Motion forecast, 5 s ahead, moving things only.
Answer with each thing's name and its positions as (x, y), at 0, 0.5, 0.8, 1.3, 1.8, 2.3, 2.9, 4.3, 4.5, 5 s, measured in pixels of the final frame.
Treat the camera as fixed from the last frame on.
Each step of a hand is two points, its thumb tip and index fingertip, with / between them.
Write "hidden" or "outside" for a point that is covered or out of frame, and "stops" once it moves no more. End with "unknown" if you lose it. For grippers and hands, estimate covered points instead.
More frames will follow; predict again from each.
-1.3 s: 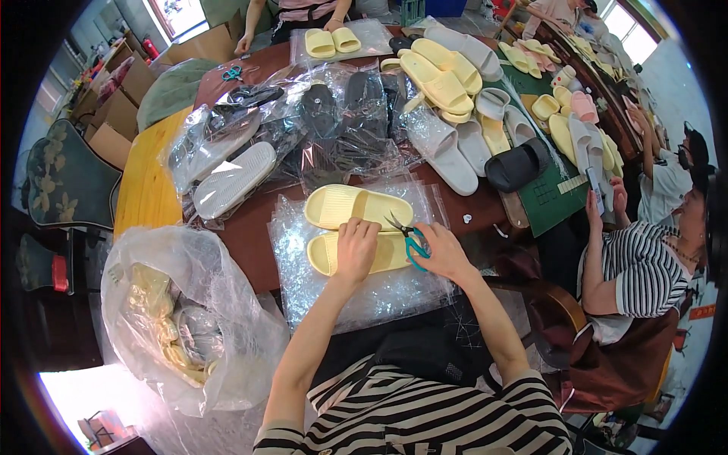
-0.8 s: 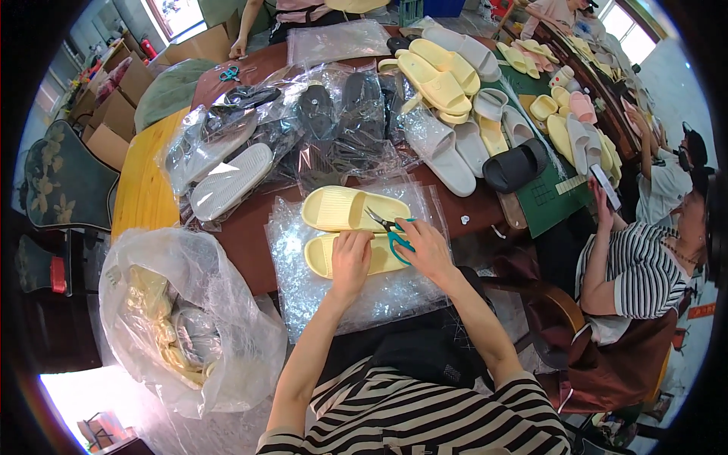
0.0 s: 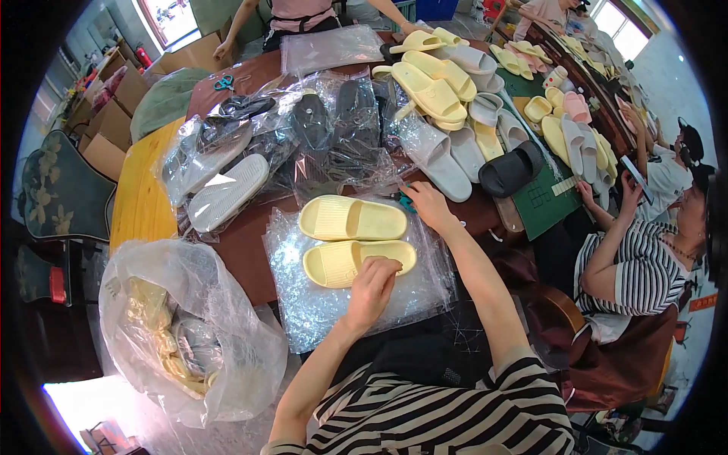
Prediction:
teal-handled scissors: (406, 200) (410, 196) (410, 196) (410, 196) (410, 196) (410, 196) (410, 196) (400, 185) (403, 185) (409, 198)
stack of clear plastic bags: (358, 279) (358, 279) (358, 279) (358, 279) (358, 279) (353, 276) (363, 273) (355, 256) stops
thin plastic tag string: hidden (382, 272) (484, 260) hidden hidden hidden hidden hidden hidden hidden
left hand: (393, 274)/(399, 268) (370, 271)/(365, 262) (340, 286)/(337, 271) (297, 242)/(289, 223) unknown
right hand: (410, 206)/(403, 190) (399, 276)/(392, 270) (486, 283)/(484, 281) (478, 341)/(481, 336) (358, 246)/(348, 231) (361, 242)/(346, 230) (420, 216)/(436, 202) (410, 192)/(401, 172) (412, 196)/(405, 170) (381, 220)/(378, 197)

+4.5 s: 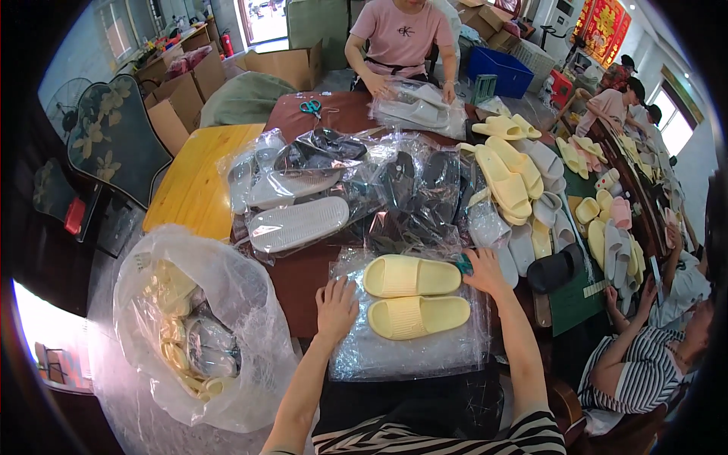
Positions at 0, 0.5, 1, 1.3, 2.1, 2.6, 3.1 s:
teal-handled scissors: (463, 265) (466, 278) (469, 293) stops
large translucent sack of slippers: (200, 330) (200, 330) (208, 329) (208, 322) (195, 338) (190, 327) (181, 330)
left hand: (356, 303)/(352, 283) (308, 315)/(296, 290) (285, 344)/(265, 312) (282, 337)/(270, 311) (262, 388)/(255, 356) (247, 414)/(236, 391) (324, 420)/(317, 399)
right hand: (466, 275)/(468, 251) (442, 295)/(446, 275) (341, 314)/(337, 289) (347, 313)/(341, 287) (342, 310)/(336, 284) (408, 87)/(436, 52) (360, 326)/(352, 313)

